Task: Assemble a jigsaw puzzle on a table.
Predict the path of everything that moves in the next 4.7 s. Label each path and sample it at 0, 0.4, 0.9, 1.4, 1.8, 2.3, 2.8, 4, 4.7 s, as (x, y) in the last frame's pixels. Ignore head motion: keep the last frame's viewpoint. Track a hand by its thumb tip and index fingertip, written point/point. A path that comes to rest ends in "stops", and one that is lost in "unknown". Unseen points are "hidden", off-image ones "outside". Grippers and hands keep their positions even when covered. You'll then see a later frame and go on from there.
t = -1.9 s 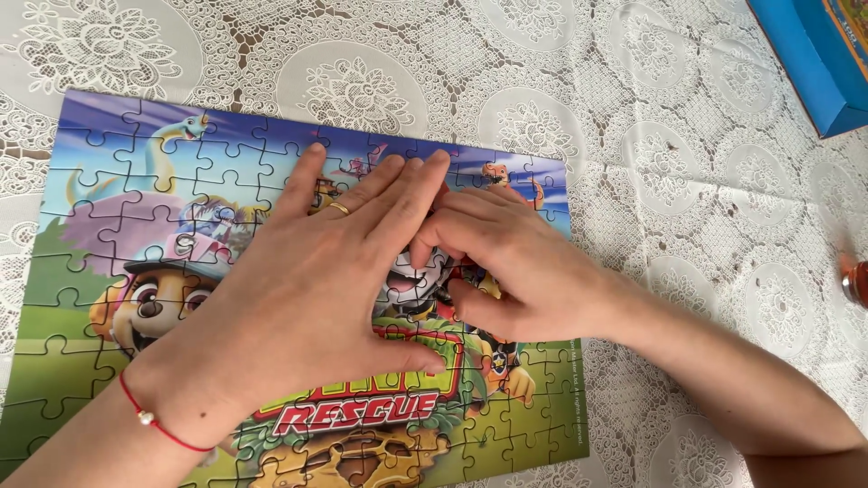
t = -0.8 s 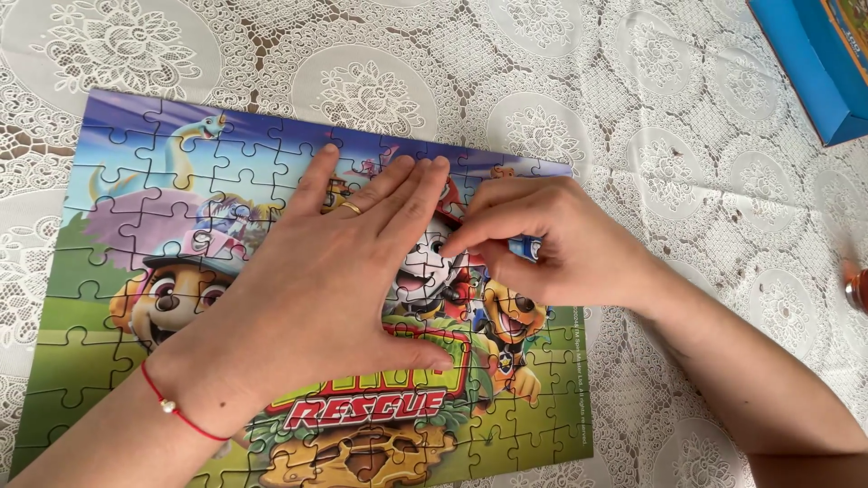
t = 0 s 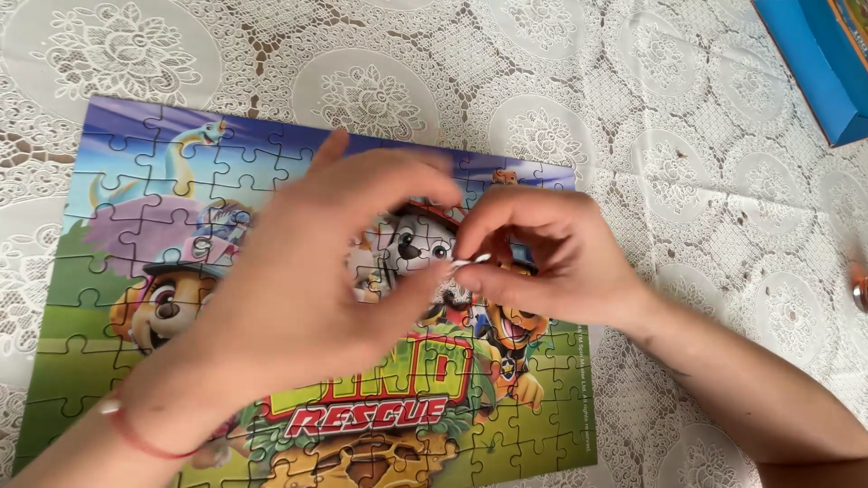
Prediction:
white and red puzzle piece: (469, 260) (461, 260) (459, 262) (458, 259) (455, 255) (472, 228) (474, 226) (458, 242) (456, 231)
left hand: (451, 296)/(452, 188) (421, 263)/(441, 237) (425, 277)/(428, 259) (417, 282)/(421, 266) (420, 294)/(404, 274) (228, 169)/(191, 115) (132, 180)/(136, 124) (413, 271)/(414, 260) (378, 355)/(398, 314)
right hand: (469, 281)/(468, 257) (458, 278)/(464, 230) (455, 278)/(453, 260) (442, 278)/(449, 260) (442, 272)/(443, 254) (451, 249)/(445, 237) (456, 243)/(445, 236) (444, 260)/(437, 249) (473, 212)/(454, 203)

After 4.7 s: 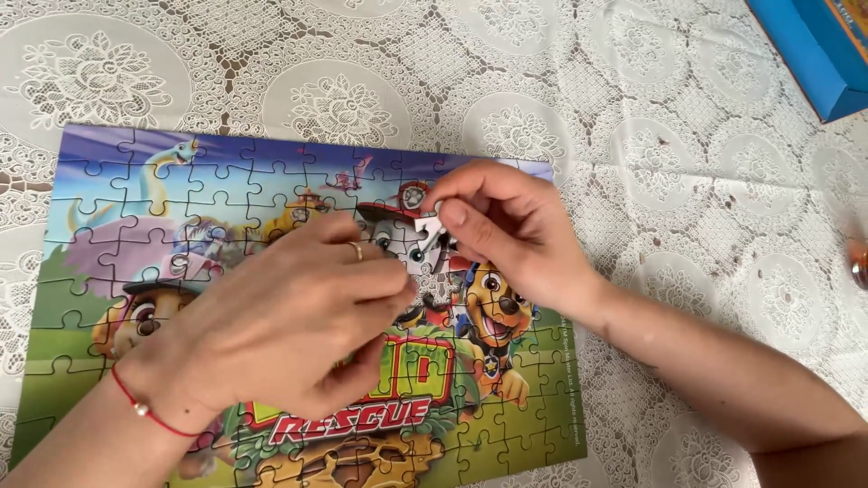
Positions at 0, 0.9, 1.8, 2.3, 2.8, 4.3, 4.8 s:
white and red puzzle piece: (433, 233) (432, 269) (431, 274) (428, 274) (423, 273) (432, 279) (435, 293)
left hand: (362, 358)/(380, 317) (378, 285)/(361, 283) (378, 279)/(364, 279) (378, 280)/(355, 281) (380, 280)/(359, 281) (349, 277)/(368, 251) (431, 339)/(433, 217)
right hand: (448, 214)/(430, 207) (444, 249)/(446, 244) (435, 269)/(446, 266) (428, 260)/(433, 263) (424, 273)/(436, 266) (465, 262)/(427, 276) (553, 130)/(485, 205)

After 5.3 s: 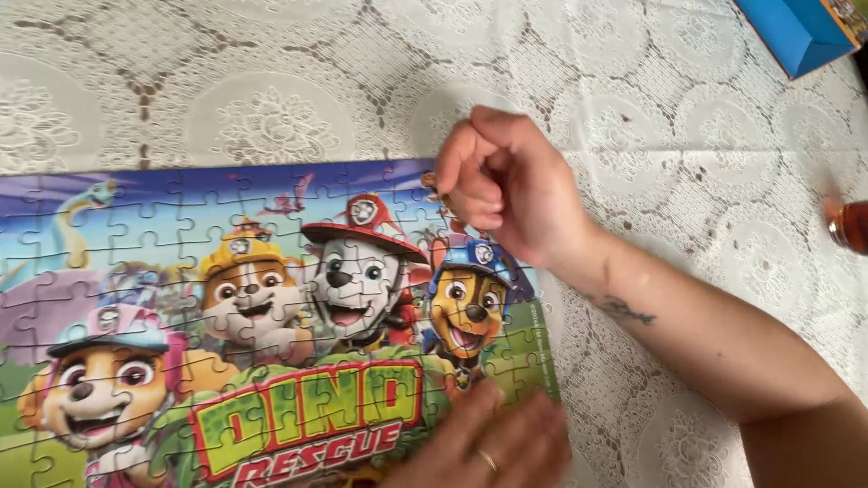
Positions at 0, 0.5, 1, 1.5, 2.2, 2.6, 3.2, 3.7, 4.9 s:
left hand: (524, 478)/(557, 435) (513, 455)/(493, 372) (528, 377)/(506, 303) (535, 414)/(496, 299) outside/(523, 365) (529, 470)/(504, 346) (133, 369)/(58, 294) (251, 415)/(209, 317) (247, 397)/(175, 292)
right hand: (488, 112)/(452, 184) (488, 103)/(461, 168) (491, 105)/(455, 167) (536, 340)/(512, 290) (536, 361)/(509, 272) (533, 383)/(506, 271) (528, 411)/(504, 277) (528, 410)/(503, 279) (508, 383)/(487, 326)

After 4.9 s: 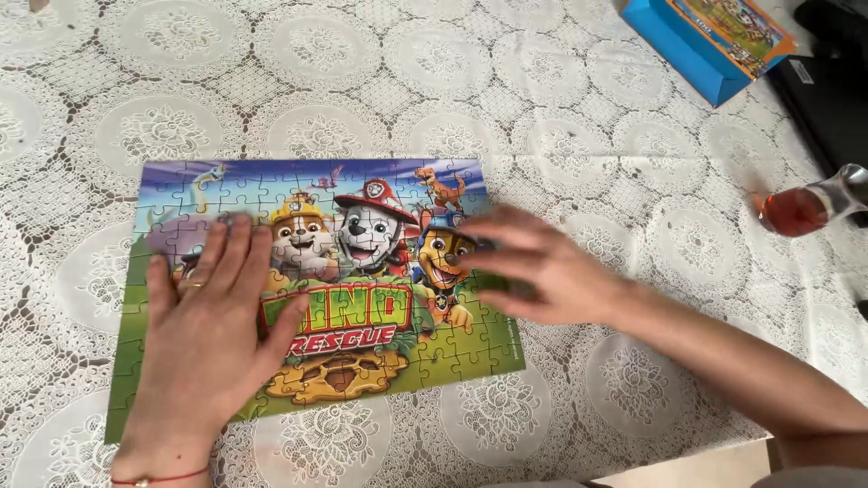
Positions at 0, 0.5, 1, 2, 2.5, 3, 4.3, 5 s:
left hand: (300, 298)/(259, 230) (297, 223)/(255, 159) (135, 228)/(118, 216) (49, 178)/(103, 201) (127, 225)/(113, 215) (135, 221)/(107, 187) (251, 245)/(256, 214) (227, 264)/(249, 253)
right hand: (480, 301)/(457, 252) (410, 323)/(384, 237) (426, 277)/(408, 197) (501, 170)/(473, 149) (488, 175)/(469, 157) (460, 224)/(424, 188) (440, 268)/(413, 225) (439, 267)/(415, 222)

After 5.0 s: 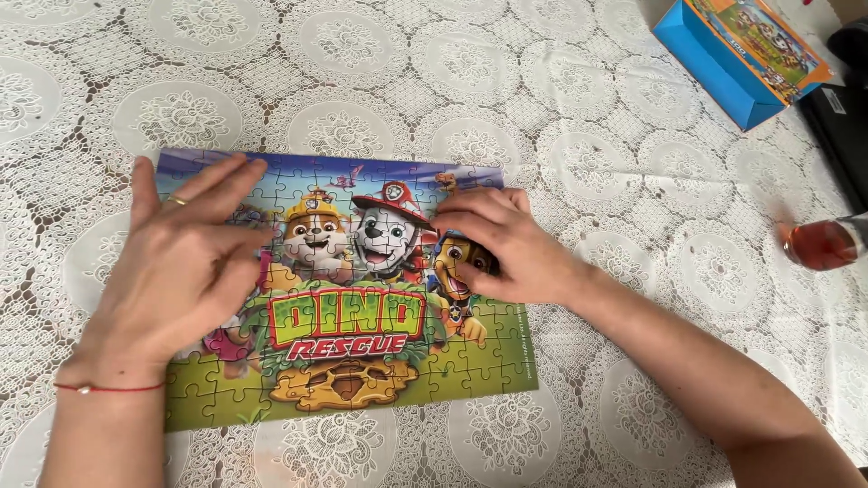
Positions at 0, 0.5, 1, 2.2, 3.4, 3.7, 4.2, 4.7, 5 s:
Paw Patrol jigsaw puzzle: (320, 279) (320, 279) (320, 279) (320, 279) (312, 265) (310, 260) (298, 245) stops
left hand: (247, 258)/(268, 248) (215, 241)/(165, 214) (240, 291)/(170, 255) (399, 453)/(390, 400) (257, 405)/(221, 351) (262, 401)/(222, 359) (280, 385)/(242, 352) (344, 374)/(292, 331) (350, 382)/(301, 332)
right hand: (457, 271)/(436, 225) (464, 253)/(443, 230) (464, 247)/(445, 226) (465, 245)/(446, 224) (443, 376)/(431, 354) (437, 367)/(433, 348) (448, 333)/(441, 321) (456, 336)/(437, 316) (472, 331)/(438, 308)

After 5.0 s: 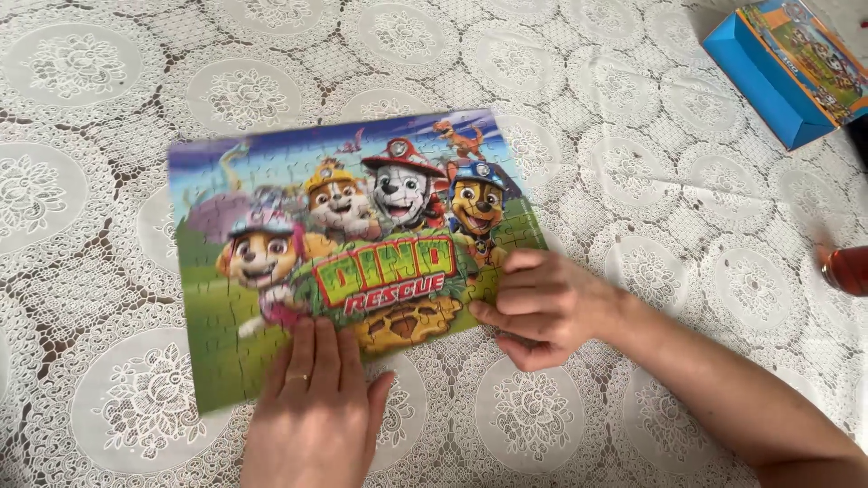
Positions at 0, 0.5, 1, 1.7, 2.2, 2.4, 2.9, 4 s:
left hand: (386, 378)/(343, 326) (418, 318)/(373, 241) (418, 319)/(377, 233) (454, 218)/(434, 156) (452, 183)/(445, 144) (481, 205)/(458, 134) (487, 203)/(459, 133) (492, 194)/(488, 166)
right hand: (507, 338)/(475, 313) (484, 278)/(467, 230) (475, 297)/(464, 211) (481, 265)/(479, 231) (513, 211)/(501, 196) (514, 193)/(504, 199) (520, 179)/(508, 198) (515, 181)/(510, 184)

